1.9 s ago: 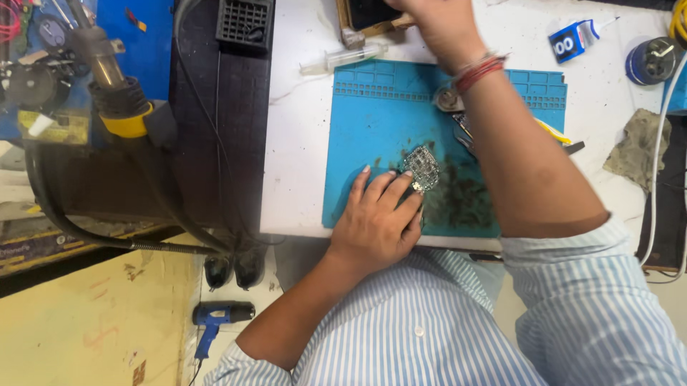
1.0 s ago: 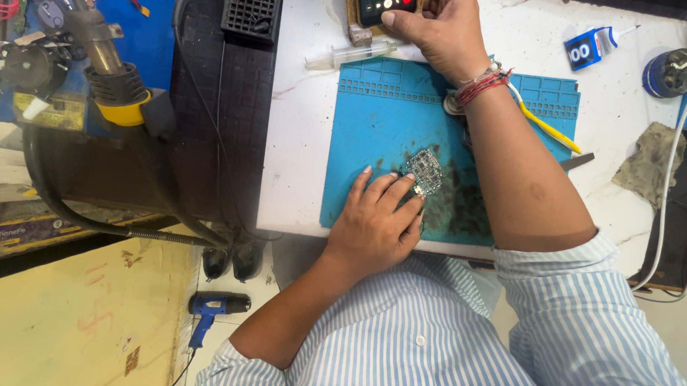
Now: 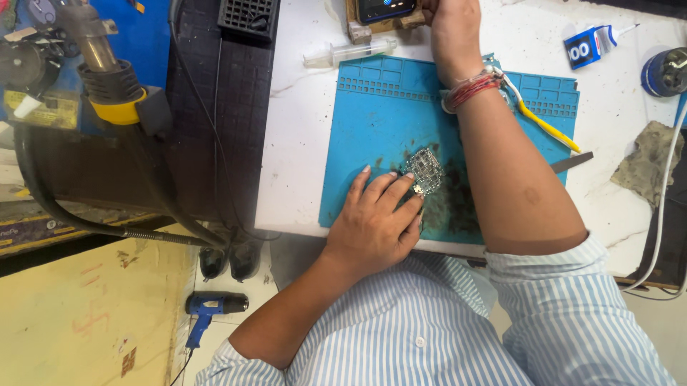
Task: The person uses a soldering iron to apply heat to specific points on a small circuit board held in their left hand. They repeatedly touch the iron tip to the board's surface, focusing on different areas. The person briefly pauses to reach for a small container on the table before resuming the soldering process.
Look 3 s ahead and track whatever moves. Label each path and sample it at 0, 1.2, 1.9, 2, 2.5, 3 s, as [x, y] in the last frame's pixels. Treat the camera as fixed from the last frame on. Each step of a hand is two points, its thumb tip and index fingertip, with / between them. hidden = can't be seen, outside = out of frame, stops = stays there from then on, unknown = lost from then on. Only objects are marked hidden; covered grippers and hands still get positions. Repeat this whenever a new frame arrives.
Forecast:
black smartphone: [386, 7] [384, 10] [384, 12] [383, 12] [375, 13] [372, 14]
right hand: outside/[430, 11] [404, 10]/[407, 10] [390, 23]/[398, 9] [390, 22]/[399, 11] [396, 14]/[402, 9] [394, 9]/[398, 5]

